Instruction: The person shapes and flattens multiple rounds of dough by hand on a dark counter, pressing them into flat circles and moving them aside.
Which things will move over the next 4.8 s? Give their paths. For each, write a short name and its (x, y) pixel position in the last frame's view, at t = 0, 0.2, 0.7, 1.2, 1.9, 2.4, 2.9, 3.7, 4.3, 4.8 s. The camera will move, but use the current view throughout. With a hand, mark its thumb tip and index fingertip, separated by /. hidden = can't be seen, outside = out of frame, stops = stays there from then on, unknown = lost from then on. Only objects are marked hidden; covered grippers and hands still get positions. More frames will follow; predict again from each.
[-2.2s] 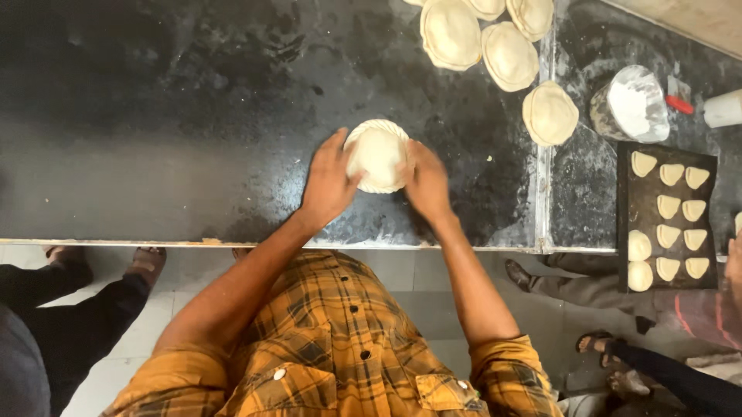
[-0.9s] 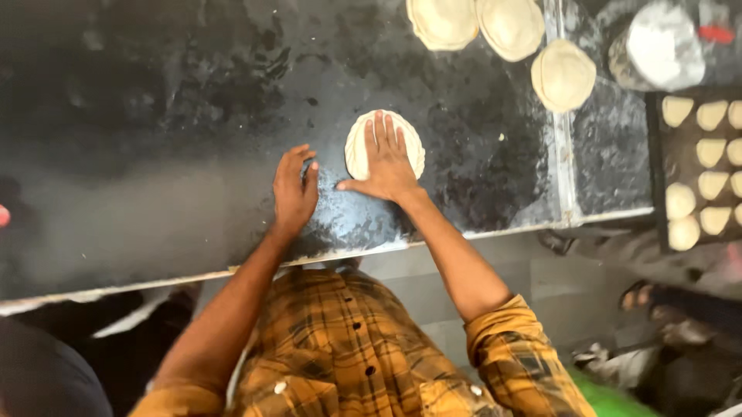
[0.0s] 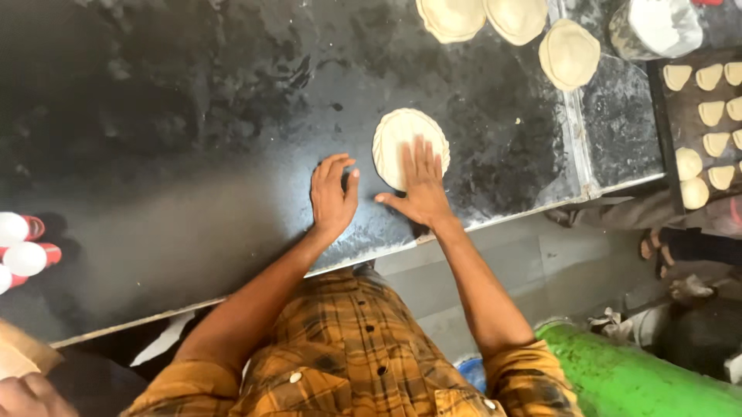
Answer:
crimped dough round: (410, 148) (409, 141) (417, 140) (437, 133) (426, 146) (354, 170) (385, 166) (288, 184) (239, 189) (172, 176)
left hand: (356, 170)/(352, 158) (356, 168)/(350, 157) (365, 165)/(357, 154) (369, 155)/(367, 145) (367, 162)/(358, 151) (339, 155)/(318, 133) (379, 154)/(366, 129) (270, 190)/(265, 186) (220, 178)/(186, 176) (479, 74)/(466, 69)
right hand: (375, 202)/(405, 139) (379, 195)/(412, 136) (380, 162)/(413, 105) (383, 193)/(402, 125) (413, 193)/(418, 147) (365, 153)/(381, 130) (397, 157)/(397, 131) (301, 166)/(287, 153) (372, 134)/(376, 119) (551, 55)/(561, 54)

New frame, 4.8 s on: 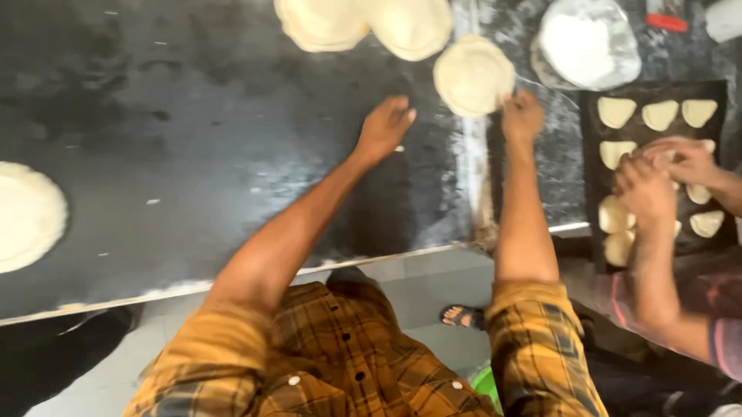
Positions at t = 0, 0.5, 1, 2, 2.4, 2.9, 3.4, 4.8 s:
stuffed dough round: (474, 76) (473, 85) (348, 162) (314, 169) (331, 170) (313, 182) (299, 176) (305, 171)
left hand: (412, 112)/(403, 104) (458, 79)/(438, 74) (319, 157)/(311, 141) (322, 193)/(300, 149) (334, 194)/(309, 150) (316, 253)/(294, 202) (302, 266)/(296, 218) (312, 182)/(315, 152)
right hand: (506, 93)/(518, 93) (494, 82)/(498, 80) (384, 159)/(395, 138) (314, 179)/(318, 136) (335, 174)/(327, 136) (342, 245)/(344, 188) (312, 264)/(306, 217) (341, 160)/(348, 151)

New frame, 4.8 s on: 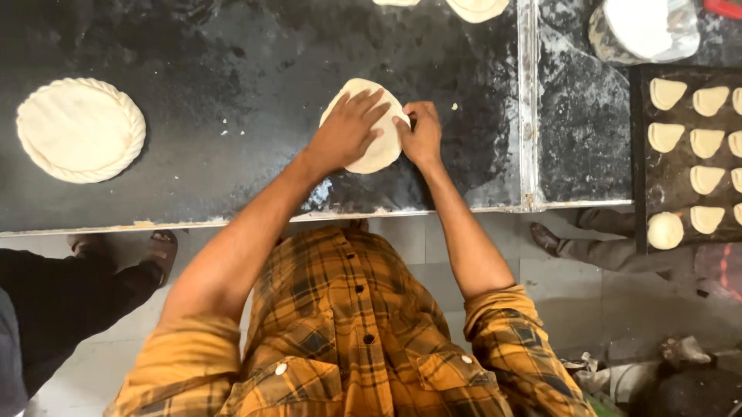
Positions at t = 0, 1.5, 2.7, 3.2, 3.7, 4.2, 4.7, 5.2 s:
stuffed dough round: (365, 125) (382, 119) (385, 118) (388, 118) (387, 119) (397, 127) (391, 129) (364, 125)
left hand: (379, 133)/(387, 101) (332, 107)/(325, 86) (340, 108)/(333, 93) (343, 109)/(336, 95) (345, 111)/(339, 99) (398, 104)/(390, 77) (398, 114)/(394, 85) (324, 129)/(315, 115)
right hand: (398, 119)/(406, 111) (424, 142)/(434, 130) (416, 162)/(412, 147) (403, 173)/(409, 150) (406, 155)/(412, 153) (430, 152)/(449, 140) (399, 140)/(419, 120) (405, 128)/(410, 118)

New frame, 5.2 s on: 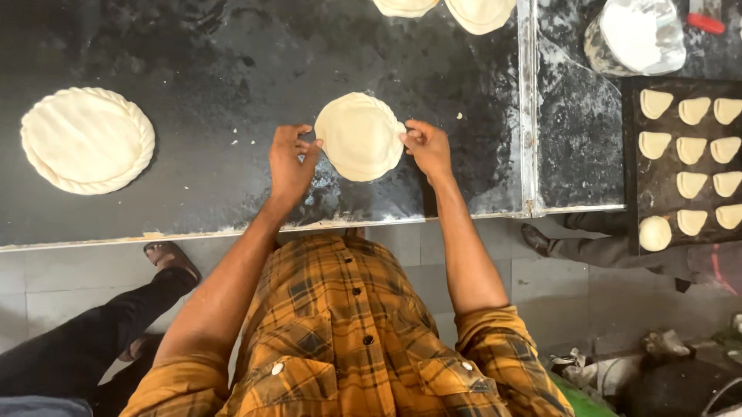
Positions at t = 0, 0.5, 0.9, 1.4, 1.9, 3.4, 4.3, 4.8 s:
left hand: (318, 143)/(309, 130) (321, 139)/(312, 129) (324, 138)/(316, 129) (326, 138)/(320, 130) (329, 136)/(322, 129) (360, 116)/(340, 86) (315, 137)/(304, 122) (319, 134)/(311, 124)
right hand: (403, 137)/(406, 126) (402, 156)/(396, 139) (400, 143)/(405, 135) (407, 148)/(413, 133) (402, 166)/(399, 148) (418, 157)/(425, 144) (397, 127)/(400, 118) (404, 154)/(397, 133)

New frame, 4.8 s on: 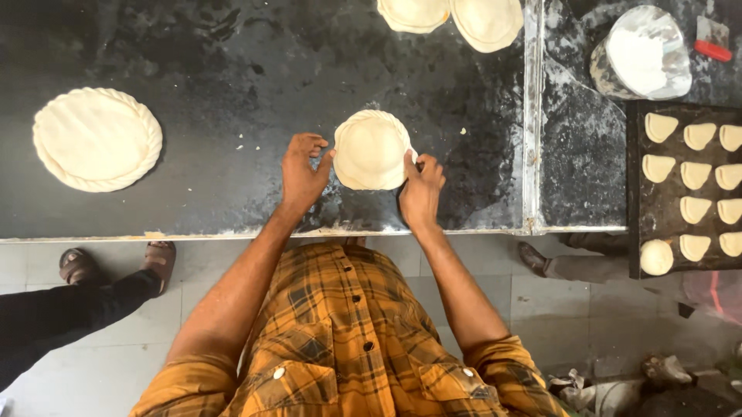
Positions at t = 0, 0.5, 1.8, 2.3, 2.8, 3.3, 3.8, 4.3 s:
stuffed dough round: (371, 149) (370, 146) (373, 141) (373, 140) (378, 140) (359, 162) (358, 148) (369, 148)
left hand: (332, 152)/(324, 142) (332, 148)/(325, 141) (337, 148)/(331, 144) (338, 148)/(333, 145) (374, 119)/(361, 89) (365, 146)/(354, 115) (318, 149)/(300, 128) (331, 152)/(319, 136)
right hand: (413, 176)/(407, 155) (409, 157)/(408, 152) (398, 172)/(398, 165) (401, 169)/(406, 167) (422, 171)/(431, 157) (388, 154)/(403, 138) (394, 139)/(399, 134) (415, 140)/(409, 133)

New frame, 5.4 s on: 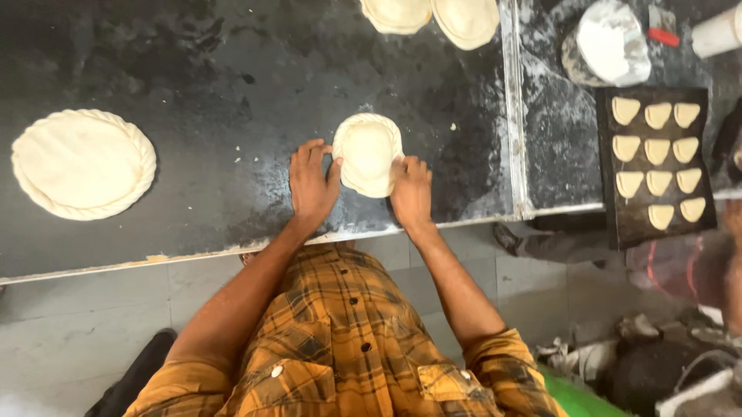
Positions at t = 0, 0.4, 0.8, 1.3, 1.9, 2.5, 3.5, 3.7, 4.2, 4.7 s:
stuffed dough round: (368, 154) (370, 154) (370, 150) (369, 151) (367, 150) (365, 149) (369, 149) (366, 154) (378, 145) (381, 143)
left hand: (338, 162)/(327, 149) (340, 160)/(327, 144) (341, 158)/(330, 143) (341, 157)/(329, 141) (342, 156)/(330, 139) (343, 156)/(333, 138) (369, 128)/(354, 96) (375, 140)/(365, 113) (358, 160)/(329, 133) (350, 155)/(333, 137)
right hand: (397, 173)/(396, 163) (401, 163)/(406, 158) (401, 173)/(398, 163) (395, 181)/(395, 171) (404, 174)/(409, 169) (386, 183)/(387, 178) (399, 177)/(404, 170) (377, 166)/(389, 161) (406, 131)/(411, 125) (417, 138)/(417, 133)

